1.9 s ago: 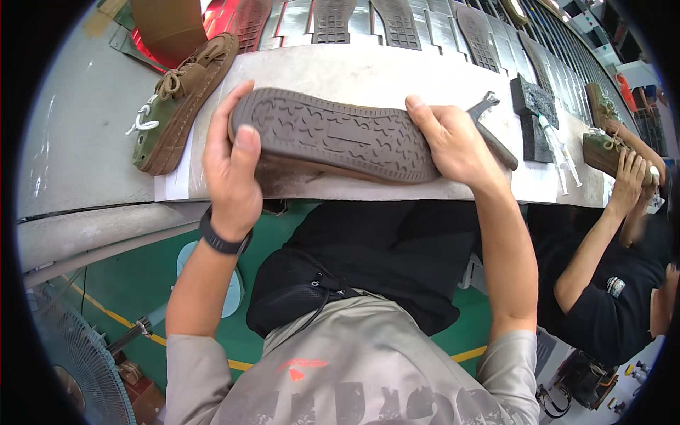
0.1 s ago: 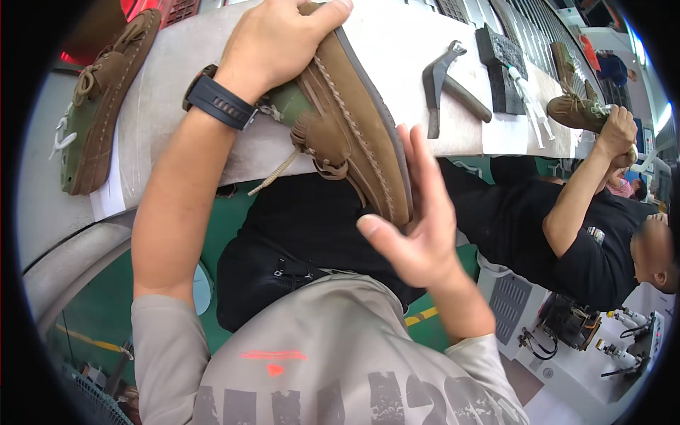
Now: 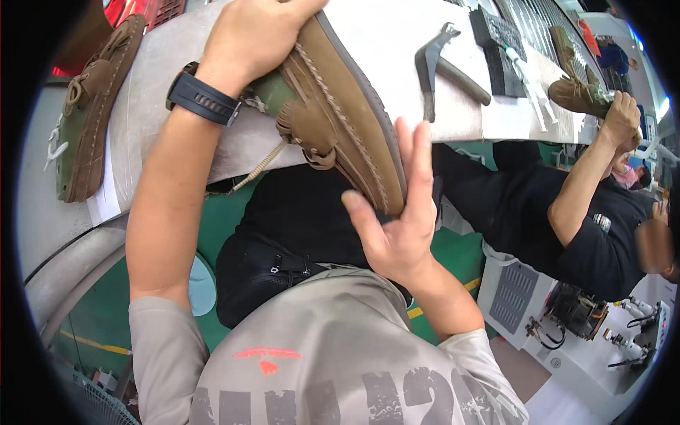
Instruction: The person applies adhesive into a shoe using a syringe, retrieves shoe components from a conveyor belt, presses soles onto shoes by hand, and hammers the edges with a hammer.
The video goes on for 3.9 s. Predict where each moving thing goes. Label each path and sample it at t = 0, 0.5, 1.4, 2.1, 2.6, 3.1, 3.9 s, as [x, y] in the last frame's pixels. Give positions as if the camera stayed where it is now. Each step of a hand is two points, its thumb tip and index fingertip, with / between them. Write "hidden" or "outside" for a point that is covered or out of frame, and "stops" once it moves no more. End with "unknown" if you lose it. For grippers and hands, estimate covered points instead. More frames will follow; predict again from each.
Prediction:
brown and green moccasin with sole: [335, 115] [330, 111] outside [434, 164] [361, 240] [338, 261] [344, 244]
right hand: [348, 198]/[418, 124] [358, 177]/[400, 96] unknown

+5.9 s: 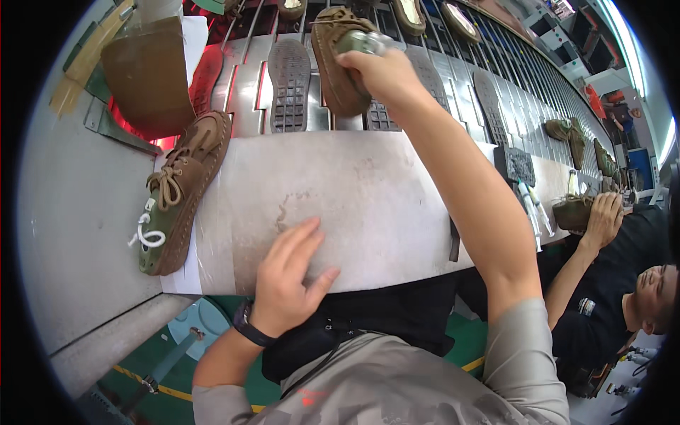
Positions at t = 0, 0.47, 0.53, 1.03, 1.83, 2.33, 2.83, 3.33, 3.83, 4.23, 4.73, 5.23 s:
brown and green moccasin upper: [460, 21] [460, 21] [460, 21] [460, 21] [487, 46] [298, 257] [316, 219] [398, 258] [431, 306] [431, 305] [428, 293] [403, 285]
dark brown rubber sole: [489, 104] [489, 104] [492, 95] [508, 50] [541, 75] [444, 323] [463, 340] [427, 348] [442, 383] [436, 372] [433, 384] [444, 381]
left hand: [334, 272]/[325, 230] [316, 275]/[306, 254] [323, 274]/[313, 255] [318, 275]/[309, 259] [314, 261]/[305, 237] [338, 298]/[283, 230] [322, 173]/[326, 93] [430, 282]/[457, 179] [438, 404]/[482, 247] [439, 391]/[483, 252] [447, 346]/[477, 263] [472, 312]/[461, 269]
right hand: [342, 67]/[352, 76] [409, 56]/[433, 62] [448, 85]/[470, 84] [498, 61]/[510, 74] [492, 59]/[490, 66] [418, 290]/[392, 276] [445, 333]/[423, 310] [401, 348]/[386, 317] [414, 332]/[398, 299] [414, 331]/[398, 301] [408, 331]/[386, 302] [411, 331]/[389, 302]

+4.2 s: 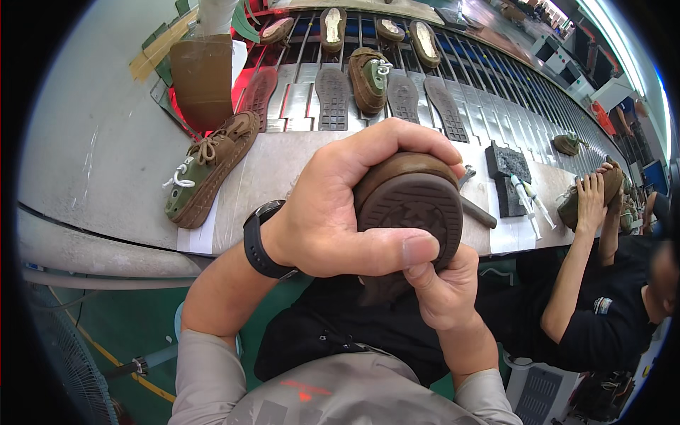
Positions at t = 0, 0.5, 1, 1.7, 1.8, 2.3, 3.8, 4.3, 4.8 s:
brown and green moccasin upper: [402, 173] [402, 176] [385, 178] [390, 185] [388, 186] [393, 192] [351, 202] [324, 218] [360, 213]
dark brown rubber sole: [410, 223] [409, 236] [421, 238] [436, 178] [432, 179] [436, 178] [345, 229] [316, 251] [362, 254]
left hand: [422, 267]/[443, 149] [419, 206]/[440, 158] [433, 172]/[429, 165] [427, 74]/[452, 87] [422, 75]/[451, 85] [437, 72]/[450, 82] [335, 224]/[326, 178] [296, 230]/[289, 210] [307, 223]/[308, 211]
right hand: [408, 261]/[393, 232] [404, 263]/[384, 237] [406, 261]/[386, 238] [463, 166]/[426, 156] [461, 168]/[426, 154] [459, 164]/[429, 151] [348, 260]/[356, 251] [316, 274]/[337, 267] [425, 262]/[435, 249]

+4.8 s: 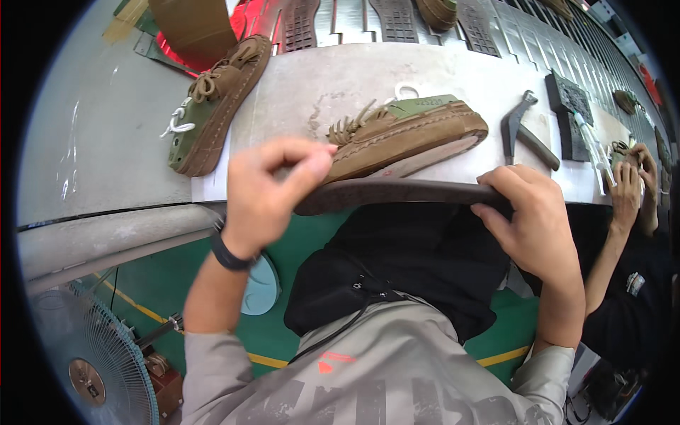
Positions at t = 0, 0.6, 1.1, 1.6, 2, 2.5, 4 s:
brown and green moccasin upper: [398, 138] [429, 69] [415, 63] [418, 74] [423, 75] [418, 107] [386, 93]
dark brown rubber sole: [402, 193] [514, 116] [475, 116] [468, 122] [466, 122] [459, 135] [431, 52]
left hand: [328, 154]/[330, 138] [458, 52]/outside [474, 228]/outside [473, 213]/outside [480, 211]/outside [504, 202]/[458, 13] outside
right hand: [481, 206]/[494, 190] [540, 131]/[583, 90] [398, 179]/[502, 140] [420, 188]/[489, 122] [417, 185]/[485, 120] [400, 194]/[456, 148] [419, 85]/outside

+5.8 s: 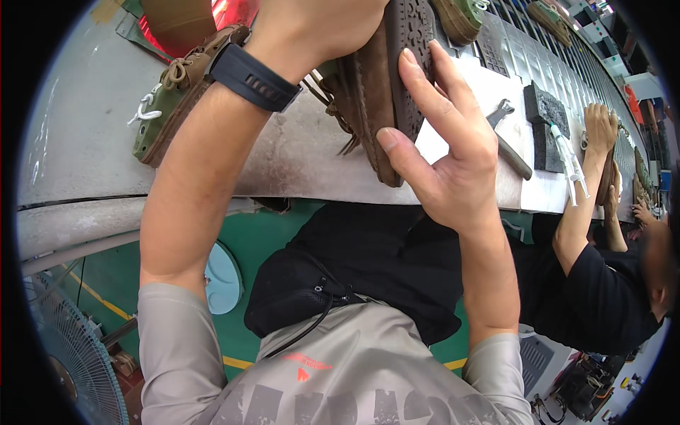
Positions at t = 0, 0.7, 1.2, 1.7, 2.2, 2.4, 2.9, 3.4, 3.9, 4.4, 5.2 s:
brown and green moccasin upper: [367, 90] [367, 100] [370, 106] [371, 104] [372, 103] [367, 104] [366, 104] [372, 109] [369, 108] [365, 73] [378, 140]
dark brown rubber sole: [410, 69] [410, 94] [413, 101] [412, 98] [413, 93] [410, 93] [410, 90] [412, 87] [412, 67] [393, 132] [359, 198]
left hand: outside outside outside outside outside outside outside outside outside [417, 168]/outside [379, 268]/[362, 83]
right hand: [390, 132]/[406, 57] [391, 180]/[439, 78] [388, 187]/[435, 75] [392, 175]/[433, 70] [393, 164]/[421, 64] [390, 164]/[415, 68] [408, 118]/[416, 59] [394, 106]/[414, 61] [375, 107]/[417, 51] [394, 191]/[477, 71] [369, 209]/[428, 147]

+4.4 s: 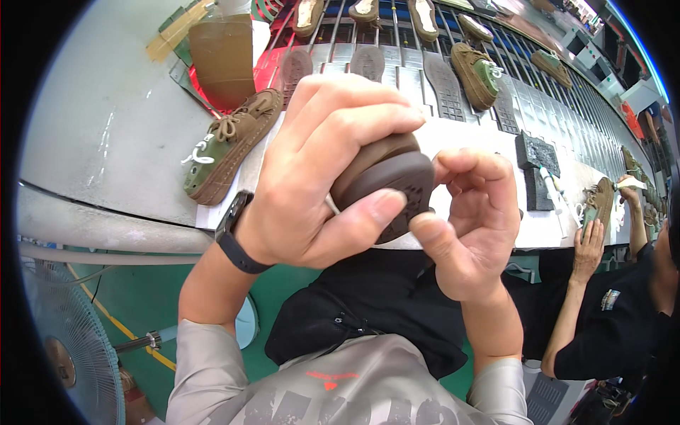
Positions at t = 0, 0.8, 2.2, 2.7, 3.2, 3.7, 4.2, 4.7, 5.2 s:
brown and green moccasin upper: [377, 157] [384, 196] [390, 203] [391, 203] [391, 201] [397, 197] [411, 191] [416, 187] [417, 189]
dark brown rubber sole: [393, 191] [374, 228] [382, 235] [396, 230] [397, 227] [411, 214] [424, 204] [425, 206] [423, 211]
left hand: [404, 210]/[404, 107] [383, 259]/[375, 168] [356, 244]/[361, 194] [373, 222]/[377, 193] [385, 224]/[378, 195] [398, 216]/[380, 195] [422, 221]/[412, 141] [416, 219]/[416, 142] [414, 218]/[418, 143]
right hand: [395, 227]/[446, 147] [380, 237]/[414, 199] [407, 235]/[418, 220] [425, 224]/[435, 209] [418, 223]/[431, 209] [424, 212]/[430, 188] [449, 111]/[437, 119] [439, 110]/[434, 124] [441, 113]/[443, 120]

